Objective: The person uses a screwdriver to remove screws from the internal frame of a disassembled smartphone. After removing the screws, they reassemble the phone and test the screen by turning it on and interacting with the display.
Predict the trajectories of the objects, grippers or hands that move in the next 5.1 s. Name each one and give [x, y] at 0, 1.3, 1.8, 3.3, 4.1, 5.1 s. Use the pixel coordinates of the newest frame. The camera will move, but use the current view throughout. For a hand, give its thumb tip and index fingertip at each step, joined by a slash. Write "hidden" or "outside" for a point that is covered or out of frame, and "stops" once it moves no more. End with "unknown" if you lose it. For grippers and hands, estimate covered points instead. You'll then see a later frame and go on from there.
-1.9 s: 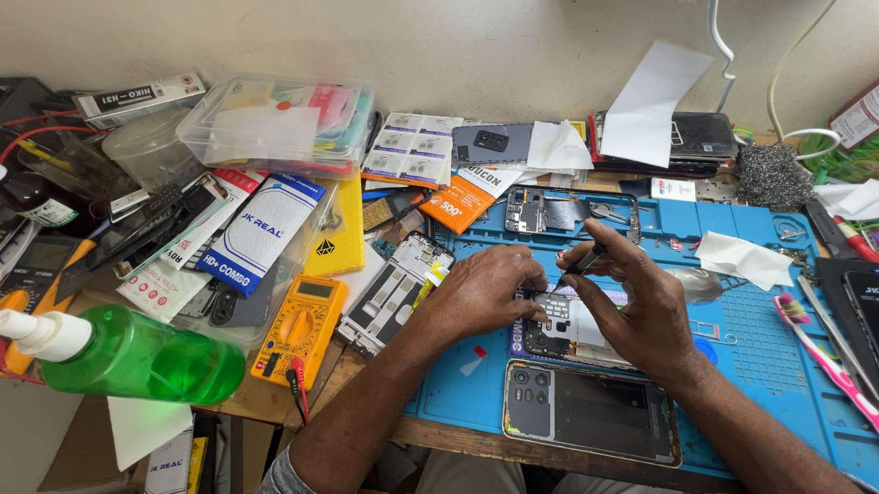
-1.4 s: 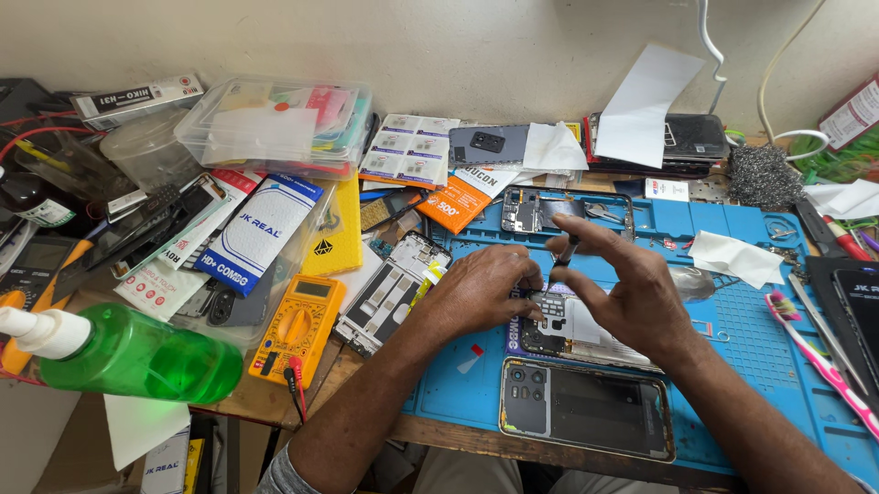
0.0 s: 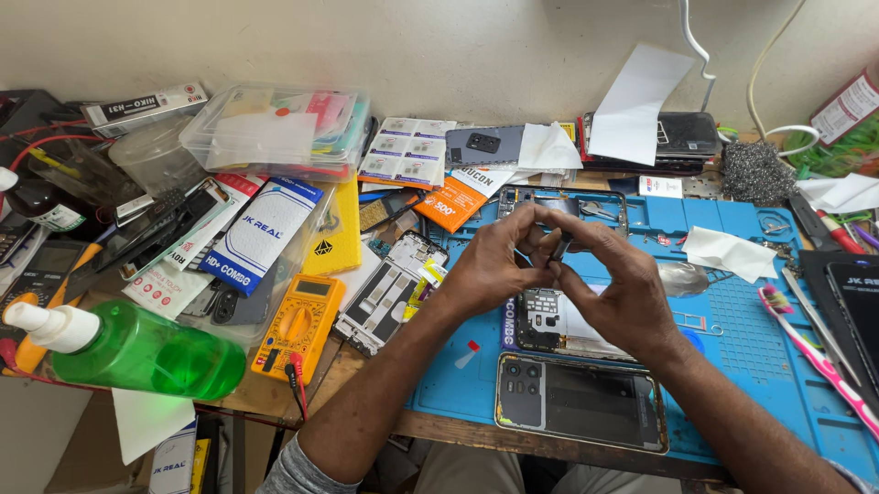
black precision screwdriver: [559, 251] [597, 231] [601, 243] [549, 254] [547, 254] [521, 248]
left hand: [555, 278]/[556, 229] [550, 292]/[544, 283] [524, 325]/[536, 307] [515, 352]/[513, 287] [512, 352]/[509, 287] [507, 351]/[507, 287]
right hand: [547, 275]/[554, 211] [585, 258]/[626, 173] [585, 262]/[628, 184] [541, 280]/[554, 218] [538, 278]/[552, 219] [527, 271]/[514, 211]

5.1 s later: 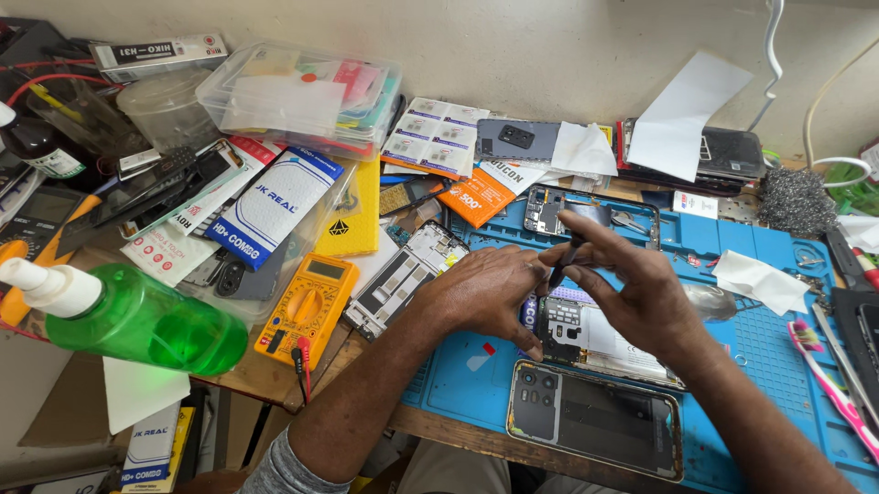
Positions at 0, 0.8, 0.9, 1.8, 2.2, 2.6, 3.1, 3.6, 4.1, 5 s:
black precision screwdriver: [564, 259] [575, 251] [575, 257] [572, 259] [579, 259] [596, 249] [639, 246] [584, 281] [582, 283] [581, 293]
left hand: [531, 363]/[536, 296] [572, 284]/[571, 224] [573, 294]/[575, 224] [570, 299]/[571, 241] [548, 286]/[552, 259] [545, 300]/[544, 288] [572, 386]/[579, 372] [539, 345]/[546, 294] [537, 363]/[544, 294] [554, 369]/[570, 291]
right hand: [565, 283]/[563, 219] [562, 283]/[575, 217] [565, 277]/[576, 215] [564, 284]/[574, 222] [570, 287]/[584, 218] [591, 271]/[627, 191] [624, 267]/[680, 185] [572, 305]/[584, 243] [563, 306]/[582, 246] [558, 313]/[561, 252]

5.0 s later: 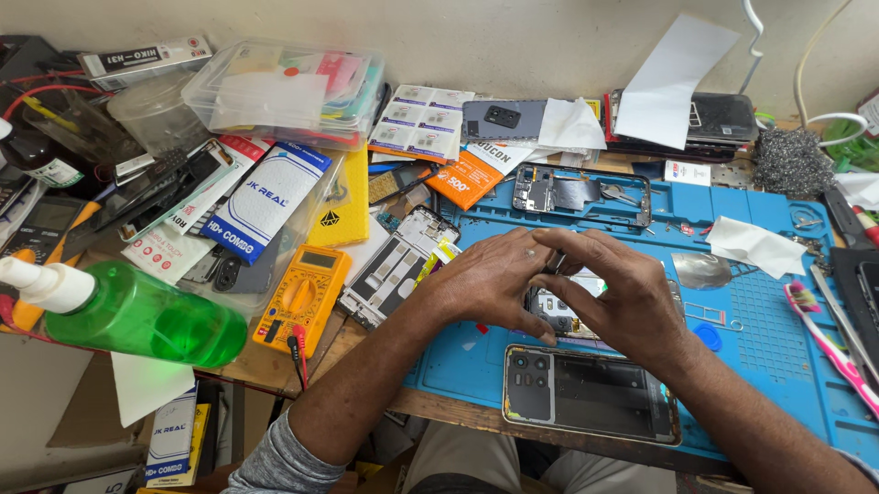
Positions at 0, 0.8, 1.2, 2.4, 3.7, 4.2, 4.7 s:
black precision screwdriver: [564, 269] [566, 256] [555, 257] [555, 253] [549, 273] stops
left hand: [545, 345]/[558, 269] [560, 288]/[575, 209] [559, 305]/[578, 215] [555, 299]/[579, 219] [523, 346]/[537, 279] [522, 348]/[534, 282] [520, 344]/[547, 266]
right hand: [544, 290]/[542, 230] [557, 275]/[557, 215] [549, 287]/[549, 225] [555, 278]/[554, 210] [549, 300]/[545, 233] [547, 301]/[545, 236] [537, 312]/[545, 256]

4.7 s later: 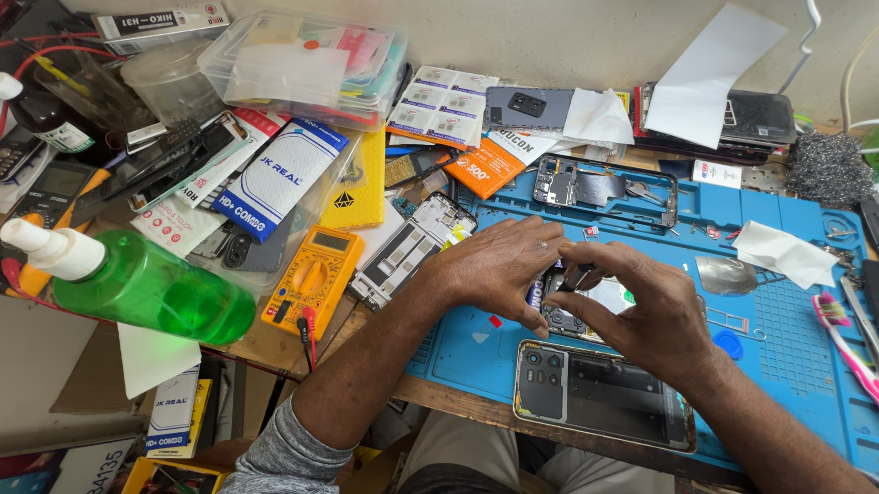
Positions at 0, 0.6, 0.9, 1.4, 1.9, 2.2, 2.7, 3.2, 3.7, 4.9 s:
black precision screwdriver: [571, 277] [565, 285] [572, 279] [570, 274] [578, 275] [597, 270] [589, 288] [593, 293] [576, 285] [631, 315]
left hand: [535, 342]/[568, 263] [534, 336]/[553, 278] [538, 332]/[567, 264] [561, 326]/[610, 235] [569, 322]/[623, 232] [587, 316]/[602, 220] [557, 434]/[553, 319] [571, 312]/[570, 242] [588, 322]/[575, 246] [545, 322]/[569, 303]
right hand: [557, 310]/[571, 253] [560, 315]/[551, 256] [572, 305]/[560, 244] [577, 291]/[572, 230] [582, 300]/[580, 240] [586, 289]/[606, 208] [578, 310]/[591, 231] [577, 317]/[576, 244] [568, 320]/[581, 241] [609, 337]/[668, 255]

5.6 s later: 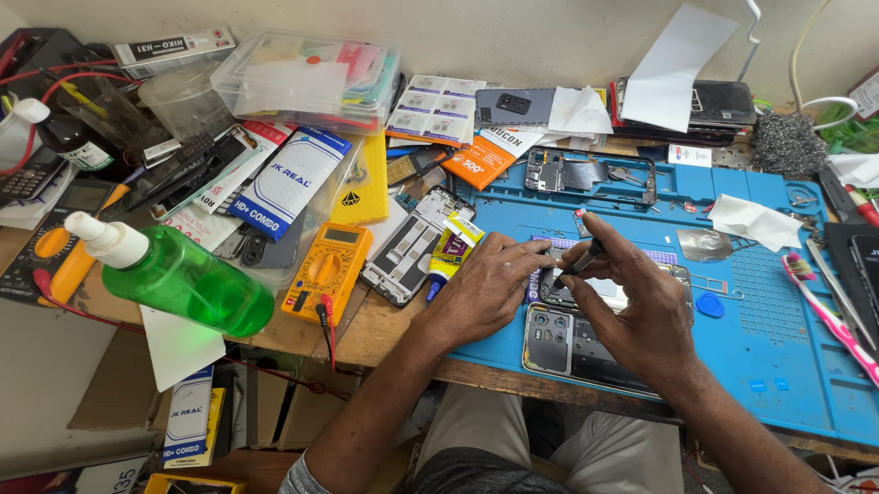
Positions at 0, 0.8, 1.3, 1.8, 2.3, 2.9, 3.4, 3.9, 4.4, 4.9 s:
black precision screwdriver: [577, 265] [562, 259] [569, 263] [565, 257] [567, 257] [578, 251] [576, 250] [593, 241] [627, 230] [589, 244]
left hand: [527, 281]/[550, 258] [520, 282]/[551, 256] [572, 298]/[570, 239] [560, 286]/[580, 222] [571, 295]/[579, 216] [547, 284]/[558, 244] [539, 273]/[540, 261] [553, 303]/[550, 284] [572, 316]/[582, 297] [547, 307]/[553, 235]
right hand: [567, 285]/[588, 218] [556, 296]/[552, 220] [580, 276]/[566, 215] [570, 289]/[557, 225] [566, 284]/[559, 219] [569, 282]/[569, 207] [572, 287]/[574, 195] [580, 272]/[619, 167] [607, 253]/[660, 157] [577, 270]/[591, 198]

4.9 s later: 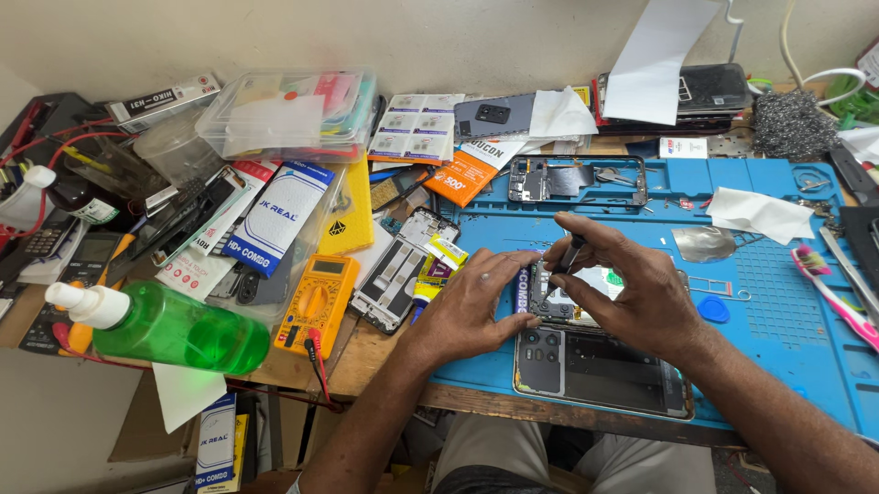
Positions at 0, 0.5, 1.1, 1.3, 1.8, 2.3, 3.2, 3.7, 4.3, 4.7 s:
black precision screwdriver: [566, 261] [549, 272] [545, 263] [551, 261] [555, 261] [553, 264] [579, 242] [576, 242] [563, 247] [576, 242]
left hand: [534, 326]/[534, 251] [534, 327]/[537, 256] [564, 295]/[563, 230] [559, 295]/[556, 226] [551, 292]/[561, 231] [559, 294]/[553, 227] [546, 300]/[540, 289] [532, 293]/[528, 262] [534, 318]/[534, 250] [538, 289]/[536, 260]
right hand: [558, 287]/[561, 215] [549, 300]/[535, 237] [553, 280]/[543, 221] [548, 281]/[551, 225] [553, 286]/[545, 228] [549, 294]/[547, 228] [571, 271]/[601, 174] [573, 263]/[593, 192] [560, 273]/[571, 206] [569, 268]/[595, 188]

